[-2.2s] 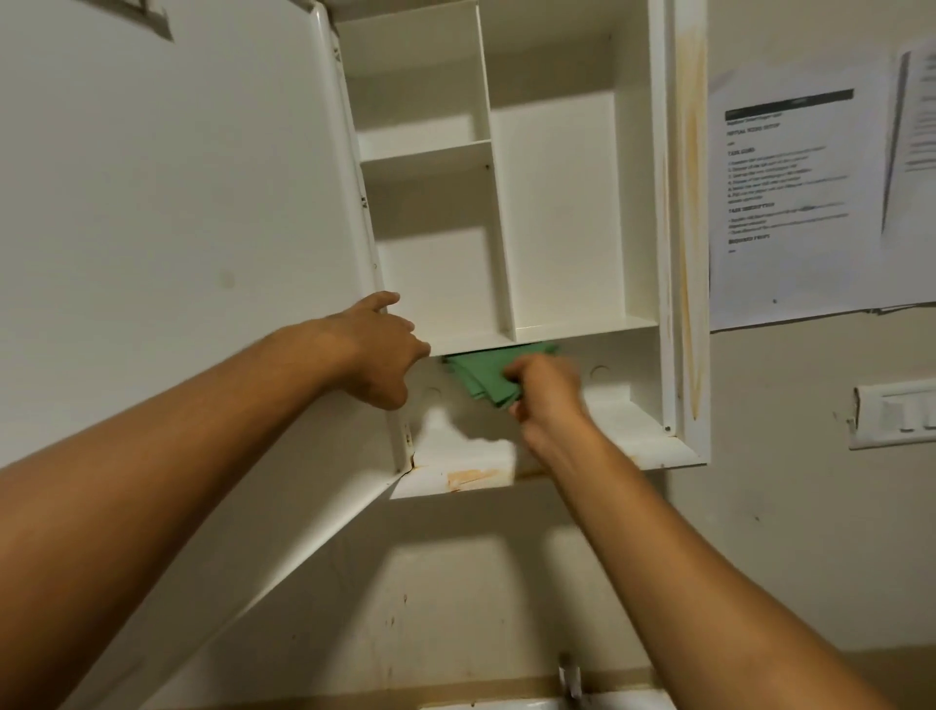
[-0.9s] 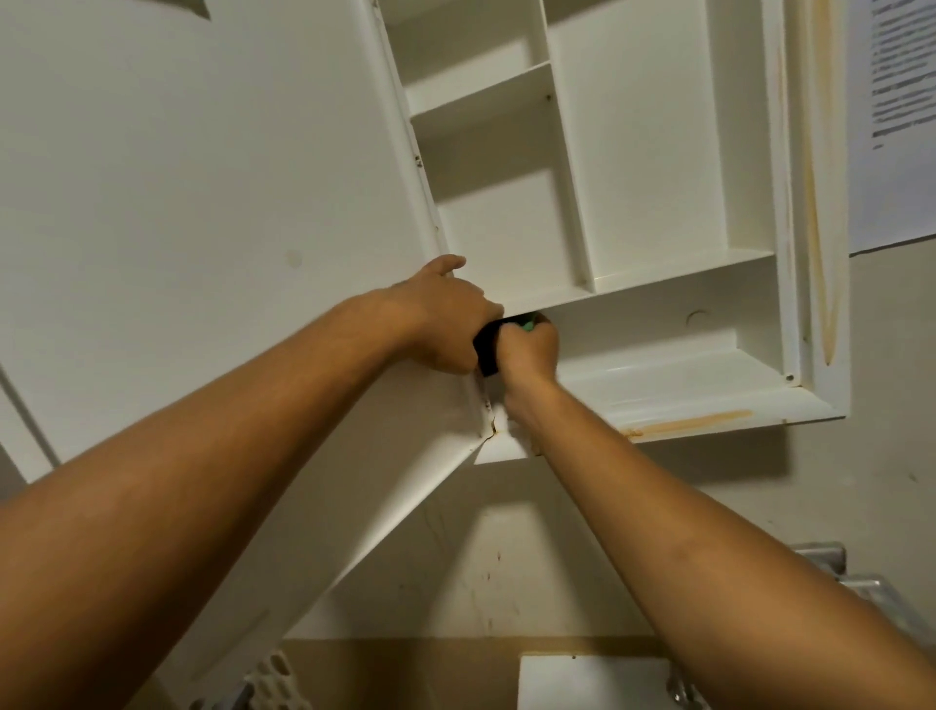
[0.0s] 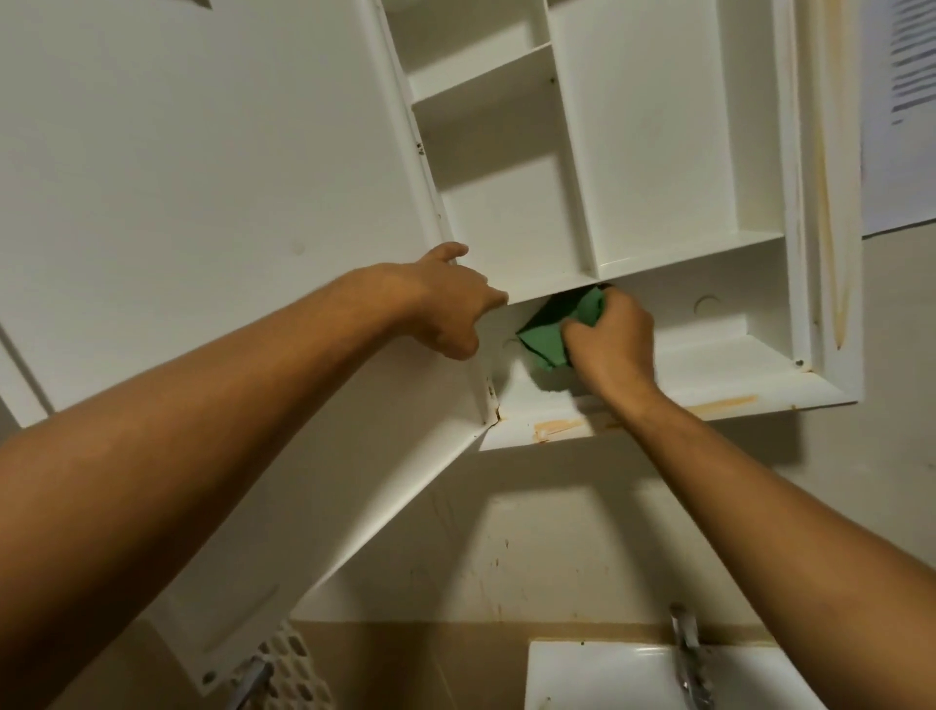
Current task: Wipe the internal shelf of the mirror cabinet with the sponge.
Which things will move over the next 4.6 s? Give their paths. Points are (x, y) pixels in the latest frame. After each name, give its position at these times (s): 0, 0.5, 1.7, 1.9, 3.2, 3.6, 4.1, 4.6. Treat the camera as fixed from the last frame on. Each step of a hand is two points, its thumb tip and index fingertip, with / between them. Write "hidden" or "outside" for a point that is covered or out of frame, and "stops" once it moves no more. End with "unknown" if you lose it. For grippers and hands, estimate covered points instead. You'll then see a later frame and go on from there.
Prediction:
green sponge cloth: (556, 326) (495, 332) (512, 339) (505, 336) (503, 359) (600, 321) (523, 372) (506, 357)
left hand: (463, 335)/(507, 289) (462, 333)/(499, 306) (454, 336)/(488, 304) (455, 333)/(488, 309) (454, 321)/(485, 303) (457, 325)/(467, 315) stops
right hand: (571, 323)/(573, 309) (512, 351)/(503, 351) (516, 332)/(512, 323) (502, 334)/(501, 321) (502, 364)/(480, 351) (614, 335)/(614, 325) (543, 375)/(536, 363) (519, 370)/(510, 354)

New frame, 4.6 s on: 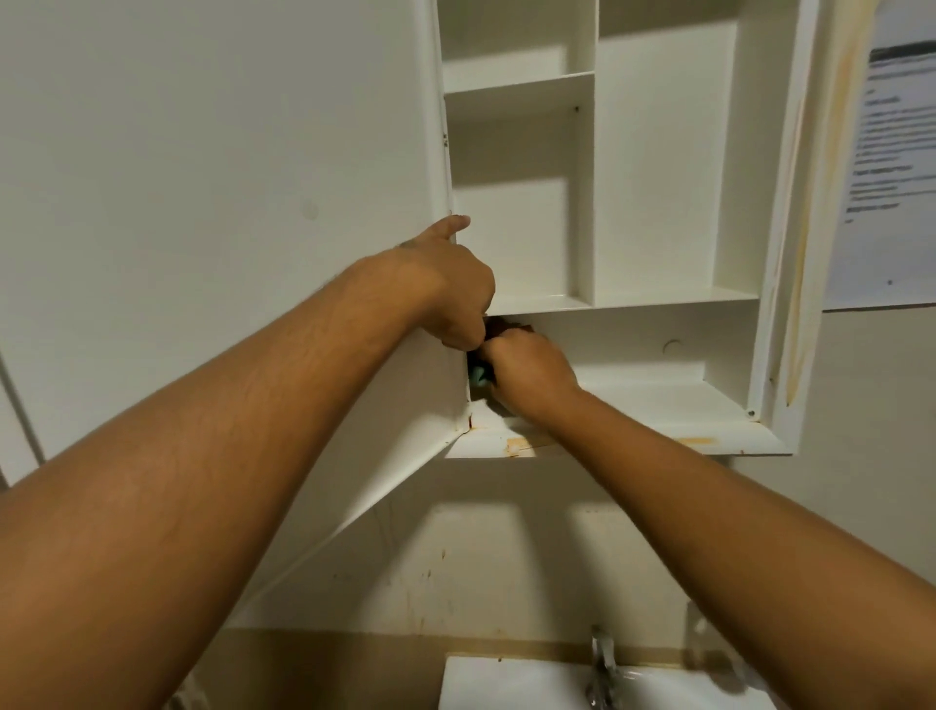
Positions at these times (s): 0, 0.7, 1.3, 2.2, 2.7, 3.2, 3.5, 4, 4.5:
green sponge cloth: (483, 366) (480, 385) (490, 398) (618, 384) (493, 418) (610, 431) (522, 436) (474, 438) (492, 444)
left hand: (461, 321)/(462, 321) (467, 328)/(463, 319) (472, 317)/(460, 324) (488, 330)/(486, 323) (483, 325)/(491, 321) (475, 329)/(484, 329) (481, 339)/(488, 320) (482, 338)/(495, 319) (487, 336)/(509, 303)
right hand: (493, 381)/(487, 364) (492, 402)/(490, 399) (496, 419)/(484, 414) (635, 406)/(633, 396) (500, 432)/(506, 418) (610, 435)/(626, 429) (540, 455)/(531, 434) (488, 449)/(480, 432) (527, 476)/(509, 458)

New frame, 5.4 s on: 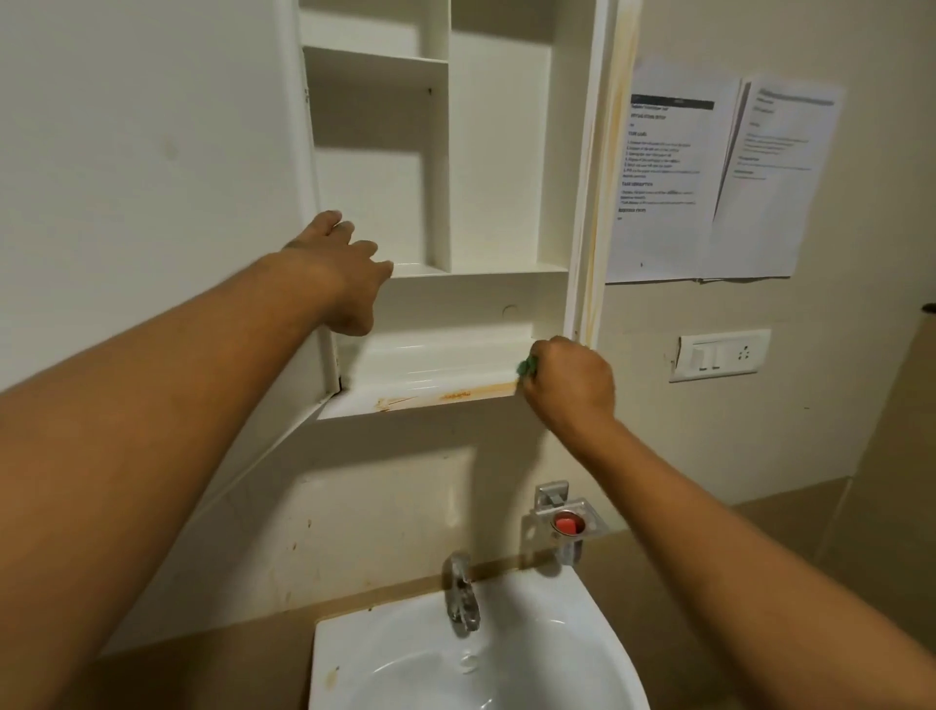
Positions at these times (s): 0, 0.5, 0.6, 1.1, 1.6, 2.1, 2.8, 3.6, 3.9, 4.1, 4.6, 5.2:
green sponge cloth: (528, 369) (519, 369) (488, 373) (511, 278) (513, 108) outside outside outside outside outside outside outside
left hand: (358, 305)/(387, 257) (355, 319)/(392, 252) (358, 318)/(395, 254) (448, 230)/(459, 216) (481, 84)/(487, 71) (496, 33)/(487, 26) outside outside outside outside outside outside
right hand: (537, 363)/(542, 369) (529, 367)/(532, 369) (494, 375)/(494, 374) (509, 250)/(515, 239) (530, 111)/(522, 110) (509, 4)/outside outside outside outside outside outside outside

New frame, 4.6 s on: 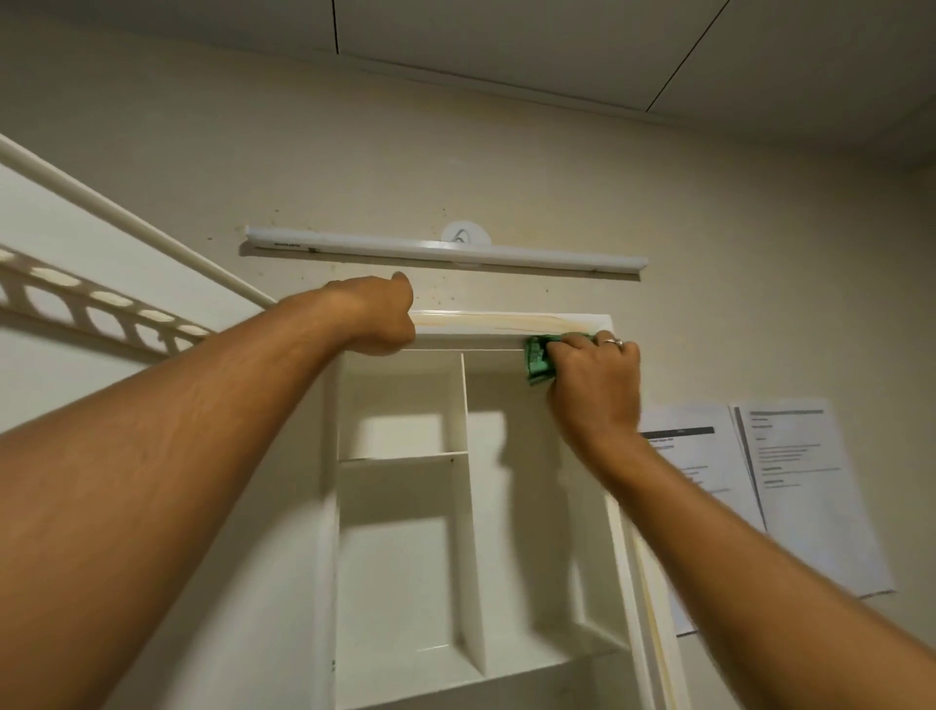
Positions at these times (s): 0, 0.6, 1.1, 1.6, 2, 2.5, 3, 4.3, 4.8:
green sponge cloth: (540, 359) (555, 358) (576, 460) (589, 387) (599, 429) (601, 418) (637, 613) outside outside
left hand: (388, 318)/(393, 299) (488, 318)/(488, 293) (500, 371)/(506, 290) (487, 454)/(490, 387) (494, 468)/(494, 397) (498, 472)/(495, 396) (505, 501)/(495, 430) (507, 585)/(482, 522) (515, 617)/(486, 552)
right hand: (578, 378)/(561, 367) (584, 359)/(576, 361) (610, 473)/(603, 471) (585, 369)/(577, 371) (616, 448)/(592, 443) (595, 409)/(589, 403) (659, 663)/(643, 638) outside outside

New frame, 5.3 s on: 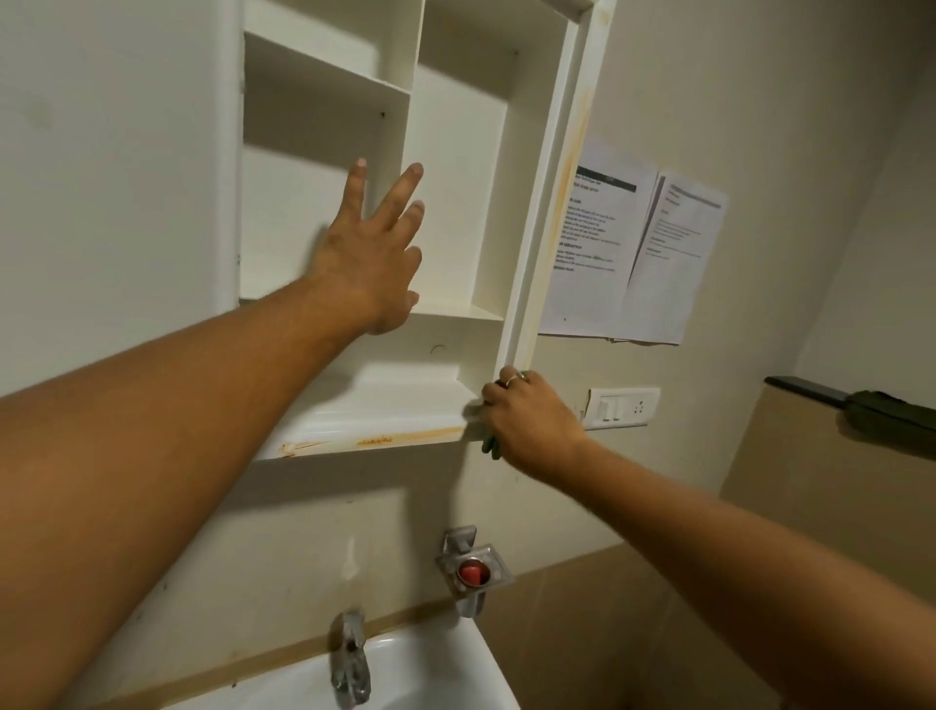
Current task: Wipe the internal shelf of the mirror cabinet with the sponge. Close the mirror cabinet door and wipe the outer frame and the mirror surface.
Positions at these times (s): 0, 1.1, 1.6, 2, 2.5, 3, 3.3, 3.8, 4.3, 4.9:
green sponge cloth: (491, 436) (376, 423) (487, 360) (486, 270) outside (792, 130) (784, 137) (416, 161) (245, 103) (107, 182)
mirrored cabinet door: (110, 205) (110, 205) (110, 205) (110, 205) (43, 122) (396, 228) (414, 229) (349, 216) (184, 136) (184, 136)
left hand: (418, 289)/(402, 246) (413, 334)/(420, 276) (345, 241)/(362, 163) unknown
right hand: (486, 431)/(479, 410) (398, 441)/(382, 431) (494, 349)/(501, 337) (487, 260)/(521, 203) outside (803, 107)/(841, 44) (775, 137)/(829, 79) (418, 137)/(461, 125) (209, 95)/(317, 88) (60, 126)/(119, 153)

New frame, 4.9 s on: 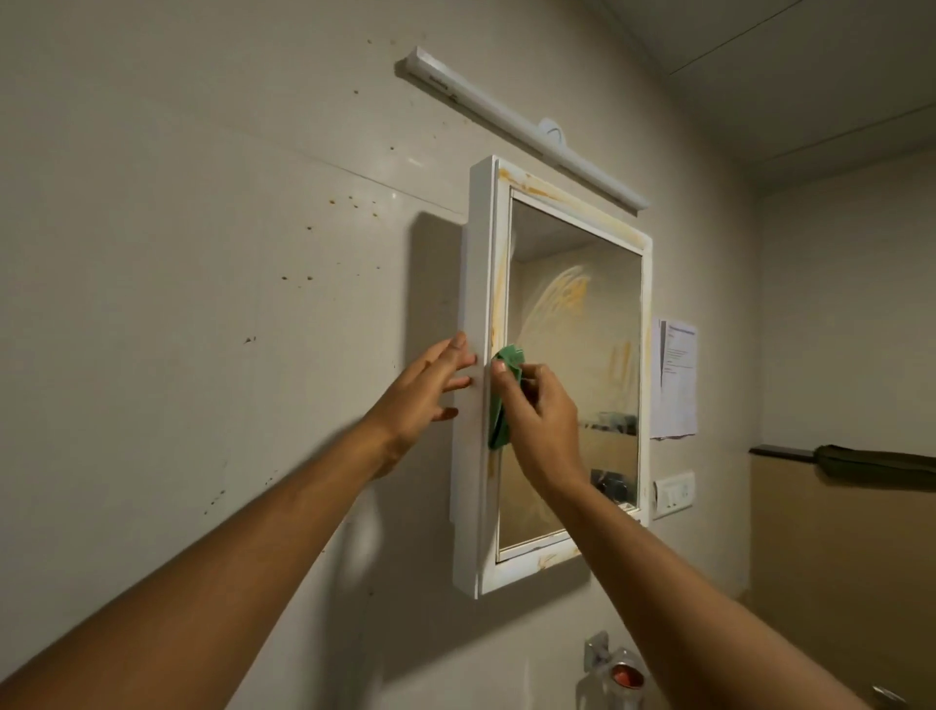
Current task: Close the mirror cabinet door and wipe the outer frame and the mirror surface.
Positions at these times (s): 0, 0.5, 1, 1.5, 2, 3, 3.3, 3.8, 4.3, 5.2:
green sponge cloth: (506, 392) (499, 389) (488, 472) (484, 556) (487, 457) (499, 197) (494, 295) (497, 258) (497, 251) (513, 175)
left hand: (462, 336)/(471, 335) (456, 349)/(470, 338) (456, 367)/(463, 355) (443, 404)/(446, 393) (439, 361)/(446, 358) (443, 183)/(456, 190) (479, 97)/(480, 113) (480, 97)/(504, 139) (477, 104)/(500, 135) (488, 99)/(473, 95)
right hand: (497, 368)/(498, 374) (494, 387)/(503, 369) (477, 473)/(487, 459) (474, 568)/(483, 557) (475, 471)/(486, 461) (488, 172)/(505, 169) (481, 280)/(496, 280) (484, 248)/(500, 242) (485, 238)/(502, 233) (508, 136)/(518, 147)

